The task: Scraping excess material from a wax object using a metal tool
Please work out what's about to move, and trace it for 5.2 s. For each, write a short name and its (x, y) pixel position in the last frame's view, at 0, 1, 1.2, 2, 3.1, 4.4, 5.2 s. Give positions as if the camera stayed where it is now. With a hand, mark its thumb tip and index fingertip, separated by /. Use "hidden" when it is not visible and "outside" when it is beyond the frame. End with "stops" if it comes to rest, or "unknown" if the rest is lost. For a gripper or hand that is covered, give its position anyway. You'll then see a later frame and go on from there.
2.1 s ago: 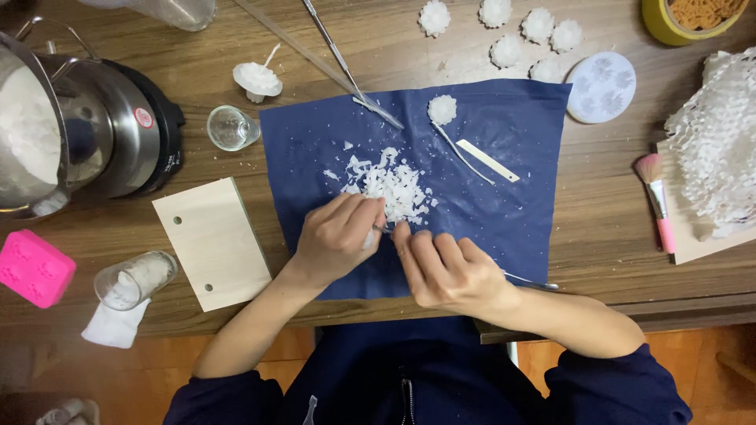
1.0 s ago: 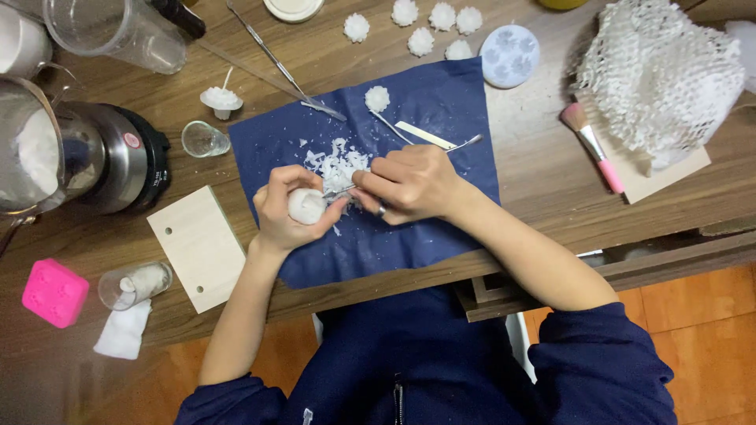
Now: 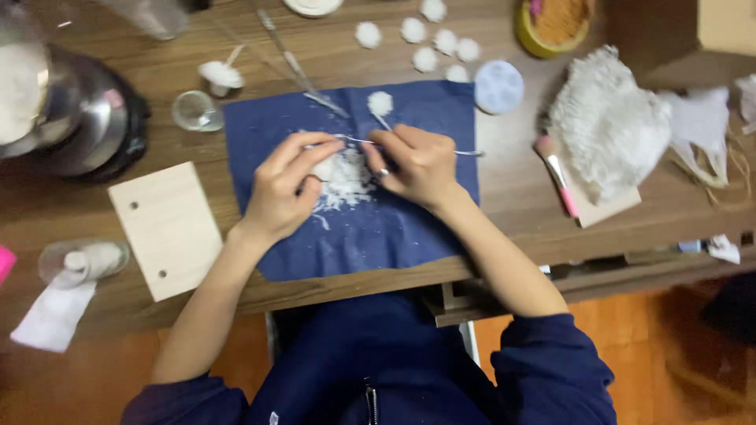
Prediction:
white wax ball: (305, 164) (298, 153) (297, 149) (287, 151) (280, 99) (270, 103) (274, 103)
metal spatula tool with spoon end: (405, 146) (381, 171) (377, 170) (387, 161) (463, 170) (420, 151) (408, 164)
left hand: (313, 169)/(340, 146) (306, 164)/(308, 117) (313, 169)/(304, 115) (275, 155)/(308, 124) (264, 30)/(335, 82) (246, 24)/(314, 115) (238, 49)/(308, 98)
right hand: (367, 148)/(370, 143) (351, 169)/(346, 162) (349, 164)/(343, 162) (378, 160)/(360, 142) (421, 160)/(408, 147) (362, 137)/(370, 119) (334, 141)/(354, 123)

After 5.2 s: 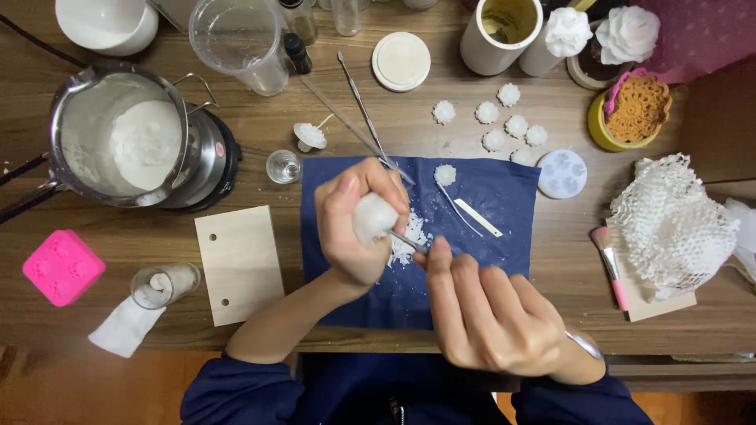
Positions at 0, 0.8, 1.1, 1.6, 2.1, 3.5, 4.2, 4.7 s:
white wax ball: (373, 218) (397, 224) (395, 231) (365, 233) (377, 249) (406, 208) (330, 198) (329, 187)
metal spatula tool with spoon end: (487, 289) (536, 260) (533, 256) (565, 258) (586, 254) (491, 313) (414, 252) (431, 276)
left hand: (352, 178)/(400, 212) (413, 200)/(433, 224) (395, 188)/(432, 226) (417, 228)/(401, 243) (432, 264)/(411, 246) (397, 174)/(428, 210) (338, 173)/(354, 195) (330, 143)/(360, 162)
right hand: (420, 256)/(440, 241) (453, 241)/(475, 231) (459, 239)/(472, 225) (498, 242)/(508, 214) (504, 242)/(519, 217) (451, 240)/(454, 263) (384, 243)/(358, 210) (416, 272)/(385, 233)

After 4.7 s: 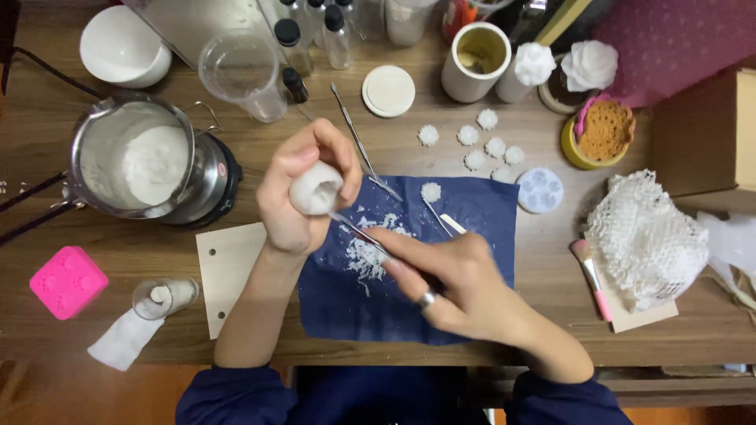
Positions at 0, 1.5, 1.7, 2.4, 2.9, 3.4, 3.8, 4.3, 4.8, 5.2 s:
white wax ball: (315, 189) (357, 219) (353, 212) (346, 209) (325, 189) (324, 230) (329, 225) (346, 222) (383, 188) (393, 197)
metal spatula tool with spoon end: (408, 269) (433, 285) (434, 282) (434, 271) (428, 260) (473, 254) (494, 237) (505, 248) (537, 261) (526, 256)
left hand: (316, 150)/(344, 168) (343, 209)/(380, 222) (386, 193)/(393, 225) (358, 173)/(353, 212) (326, 149)/(347, 176) (391, 227)/(387, 228) (388, 220)/(376, 233) (336, 256)/(348, 198) (400, 219)/(392, 169) (410, 219)/(406, 173)
right hand: (394, 265)/(367, 231) (426, 283)/(388, 231) (423, 280)/(392, 236) (406, 248)/(378, 228) (410, 255)/(388, 234) (446, 244)/(424, 231) (461, 232)/(441, 207) (458, 235)/(447, 216) (482, 241)/(462, 216) (486, 253)/(476, 224)

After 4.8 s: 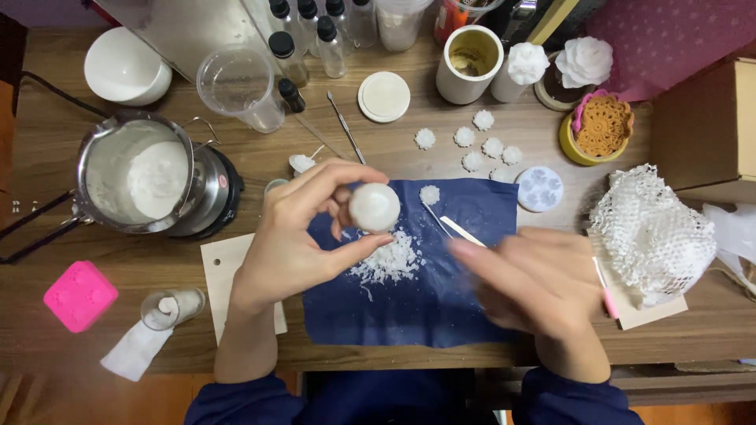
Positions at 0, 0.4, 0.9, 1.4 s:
white wax ball: (374, 208) (383, 217) (378, 228) (379, 233)
metal spatula tool with spoon end: (526, 277) (517, 272) (497, 267) (462, 261)
left hand: (393, 237)/(382, 189) (402, 238)/(394, 193) (415, 258)/(397, 209) (422, 302)/(410, 224)
right hand: (472, 259)/(451, 235) (478, 269)/(466, 240) (446, 262)/(448, 240) (431, 262)/(422, 245)

